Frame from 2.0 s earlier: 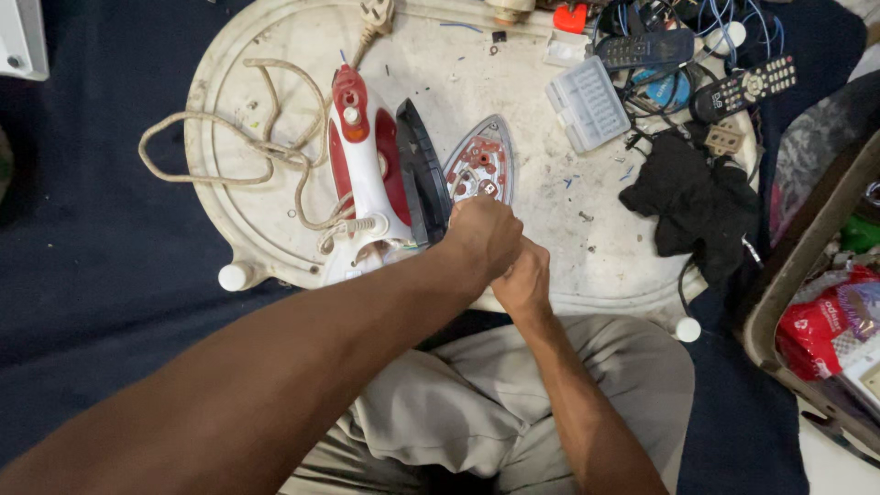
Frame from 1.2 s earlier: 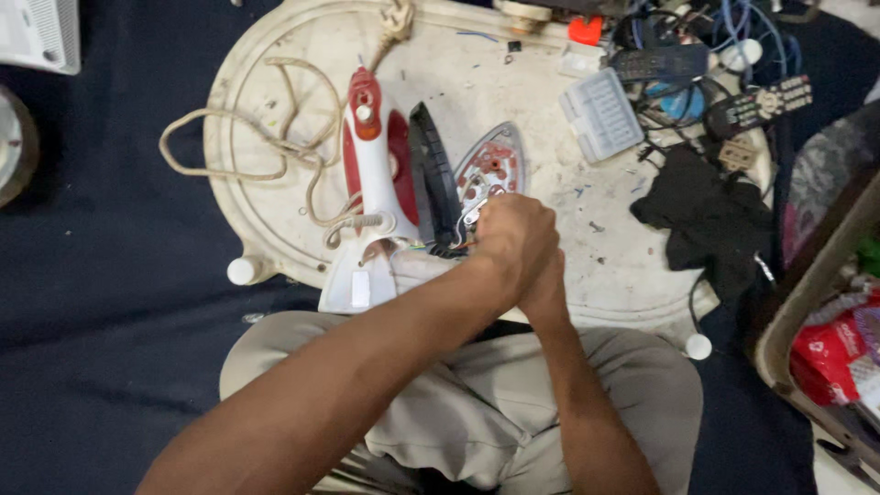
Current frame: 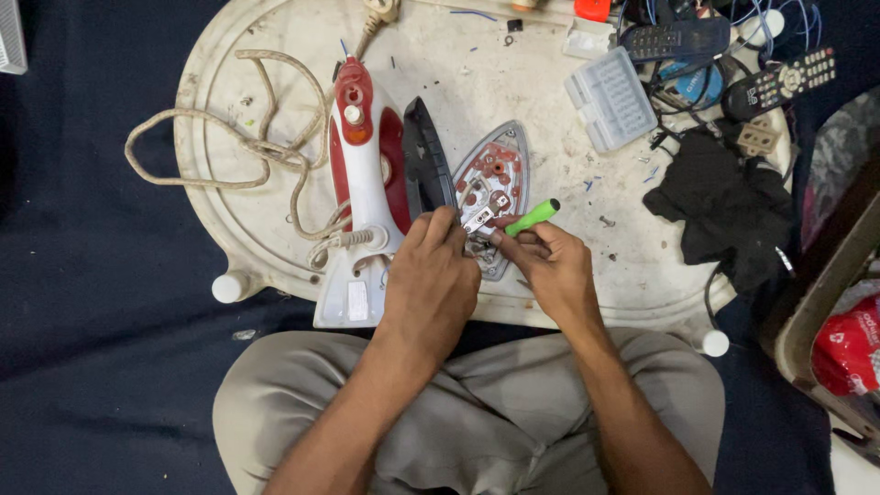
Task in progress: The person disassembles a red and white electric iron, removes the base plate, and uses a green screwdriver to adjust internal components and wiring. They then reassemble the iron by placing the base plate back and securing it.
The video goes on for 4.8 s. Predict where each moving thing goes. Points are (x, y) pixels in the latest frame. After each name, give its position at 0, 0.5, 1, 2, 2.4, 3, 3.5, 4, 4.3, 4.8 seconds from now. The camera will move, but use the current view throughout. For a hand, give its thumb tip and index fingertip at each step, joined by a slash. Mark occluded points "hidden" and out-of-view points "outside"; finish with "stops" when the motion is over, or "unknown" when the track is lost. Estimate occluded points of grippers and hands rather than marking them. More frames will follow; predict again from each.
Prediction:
green screwdriver: (525, 221) (522, 221) (508, 229) (490, 234) (494, 238) stops
left hand: (469, 273)/(461, 274) (468, 260)/(466, 245) (516, 236)/(499, 194) (514, 236)/(488, 217) (515, 244)/(488, 228) (514, 246)/(491, 233) (516, 251)/(488, 237) (509, 251)/(486, 240) (514, 252)/(485, 237) (513, 264)/(487, 243)
right hand: (497, 241)/(497, 230) (491, 240)/(502, 231) (497, 250)/(503, 240) (493, 257)/(498, 237) (494, 257)/(493, 224) (496, 256)/(502, 232) stops

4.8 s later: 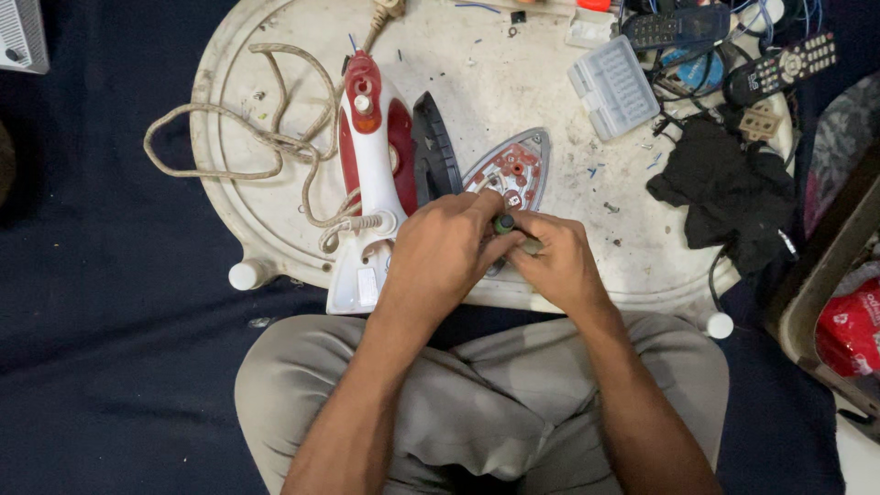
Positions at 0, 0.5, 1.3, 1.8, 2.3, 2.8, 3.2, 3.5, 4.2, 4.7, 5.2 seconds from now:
green screwdriver: (503, 223) (502, 222) (505, 225) (509, 224) (505, 225) (504, 221) (503, 213) (504, 213) (525, 198) (550, 186) (545, 185)
left hand: (520, 241)/(494, 221) (523, 229)/(494, 215) (525, 234)/(496, 218) (511, 238)/(511, 209) (515, 240)/(499, 213) (507, 235)/(501, 214) (505, 225)/(502, 200) (509, 222)/(504, 196) (505, 196)/(494, 172) (472, 181)/(456, 166) (475, 189)/(459, 176)
right hand: (507, 241)/(505, 213) (505, 243)/(505, 222) (509, 247)/(505, 221) (505, 242)/(521, 225) (513, 250)/(503, 218) (508, 247)/(512, 219) (508, 239)/(512, 218) (512, 233)/(511, 206) (522, 223)/(520, 205) (535, 203)/(537, 184) (530, 196)/(531, 175)

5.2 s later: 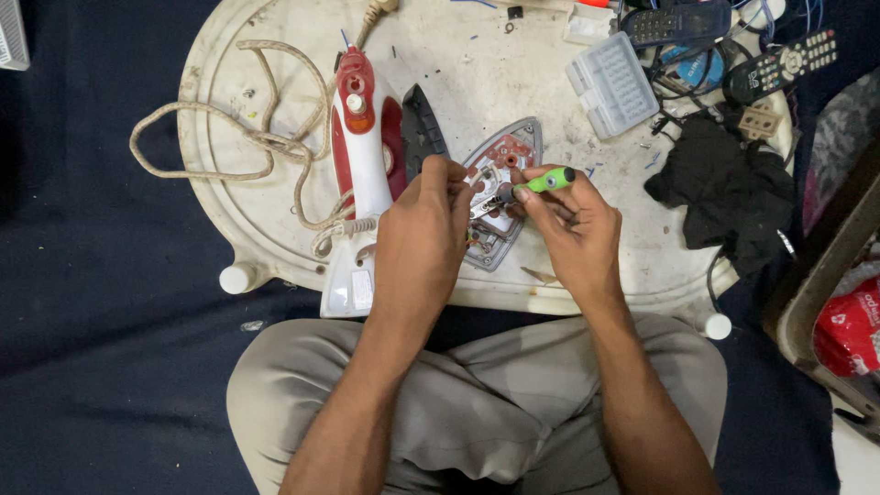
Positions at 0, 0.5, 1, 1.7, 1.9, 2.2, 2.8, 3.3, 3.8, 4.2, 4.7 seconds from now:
green screwdriver: (542, 183) (536, 186) (525, 187) (501, 195) (498, 202) (490, 187) (498, 187) (492, 186) (491, 193) (490, 192) (483, 189)
left hand: (470, 188)/(453, 175) (475, 187)/(455, 179) (478, 188)/(462, 176) (502, 197)/(506, 165) (514, 207)/(511, 179) (501, 193)/(496, 165) (504, 200)/(504, 161) (501, 196)/(499, 162) (506, 202)/(497, 174) (506, 202)/(492, 176) (501, 188)/(466, 170)
right hand: (526, 194)/(527, 172) (521, 199)/(523, 175) (513, 205)/(512, 179) (502, 213)/(505, 186) (506, 218)/(507, 179) (500, 213)/(503, 183) (500, 217)/(502, 193) (496, 220)/(498, 194) stops

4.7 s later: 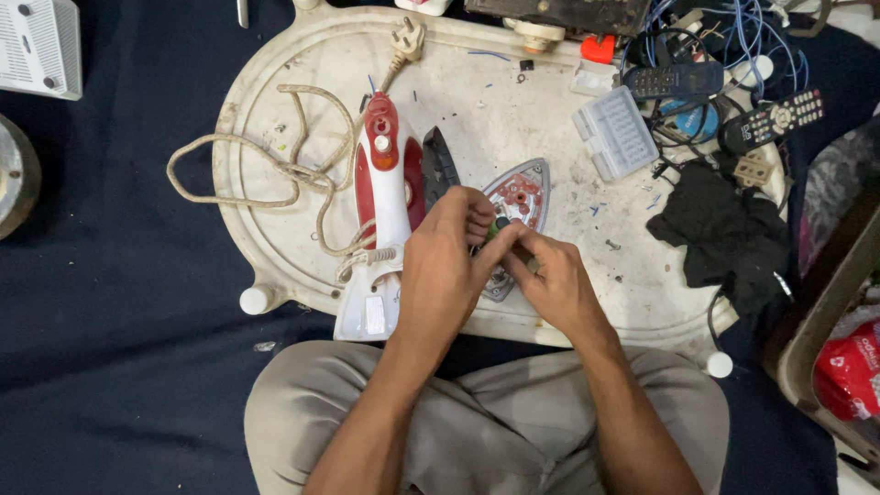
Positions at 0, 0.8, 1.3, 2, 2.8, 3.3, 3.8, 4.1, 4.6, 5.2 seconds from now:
left hand: (516, 226)/(485, 209) (515, 222)/(486, 218) (517, 225)/(489, 217) (523, 229)/(492, 217) (520, 237)/(499, 223) (522, 240)/(497, 225) (521, 224)/(523, 203) (503, 200)/(501, 197) (496, 189)/(499, 192) (532, 200)/(524, 193)
right hand: (507, 255)/(509, 237) (501, 250)/(503, 232) (504, 249)/(506, 235) (501, 262)/(505, 229) (500, 255)/(500, 233) (501, 259)/(504, 227) (503, 261)/(506, 224) (504, 262)/(498, 226) (497, 274)/(496, 215) (498, 273)/(505, 218)

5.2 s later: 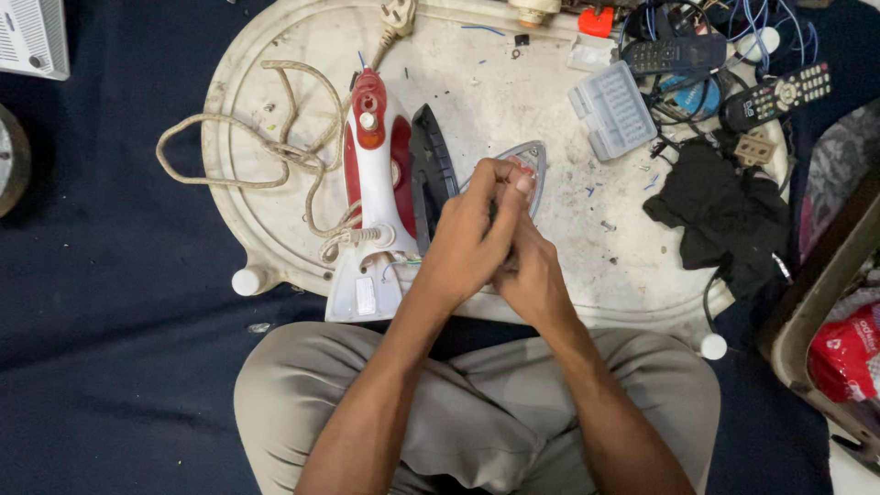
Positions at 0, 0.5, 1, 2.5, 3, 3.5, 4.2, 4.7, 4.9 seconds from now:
left hand: (521, 182)/(514, 175) (492, 233)/(496, 199) (488, 230)/(480, 200) (493, 247)/(499, 201) (485, 236)/(484, 208) (499, 230)/(489, 213) (512, 232)/(506, 198) (502, 224)/(495, 196) (506, 227)/(496, 201)
right hand: (491, 259)/(498, 202) (492, 246)/(490, 228) (481, 250)/(494, 202) (493, 247)/(492, 219) (484, 245)/(496, 212) (495, 244)/(499, 237) (498, 237)/(505, 209) (495, 245)/(499, 223) (491, 240)/(501, 220)

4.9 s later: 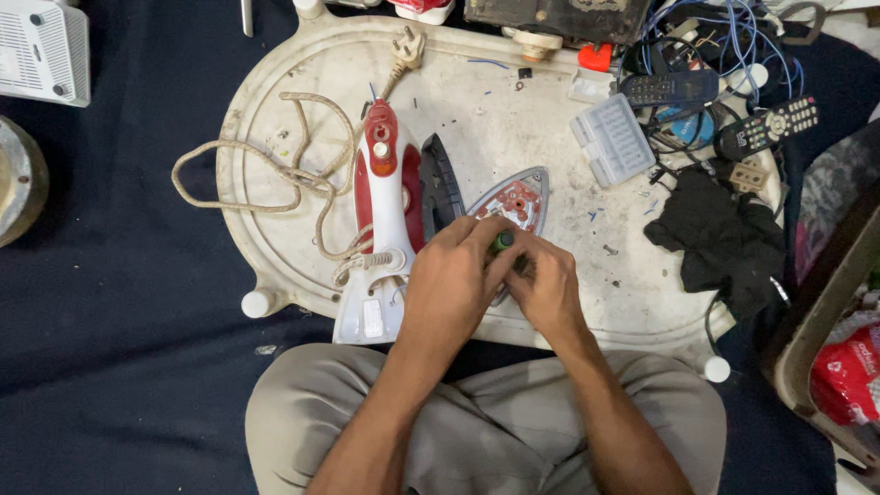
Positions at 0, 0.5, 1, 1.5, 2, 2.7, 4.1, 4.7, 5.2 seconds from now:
green screwdriver: (502, 242) (502, 242) (486, 233) (490, 235) (490, 238) (495, 242) (497, 242) (492, 245) (489, 242)
left hand: (515, 250)/(505, 225) (514, 250)/(506, 225) (504, 237)/(486, 219) (496, 246)/(497, 208) (502, 245)/(500, 218) (494, 254)/(508, 221) (488, 251)/(492, 226) (499, 254)/(489, 230) (498, 252)/(487, 230)
right hand: (498, 262)/(507, 243) (500, 259)/(512, 239) (510, 249)/(502, 227) (492, 273)/(492, 241) (489, 268)/(496, 239) (495, 270)/(498, 227) (486, 267)/(495, 231) stops

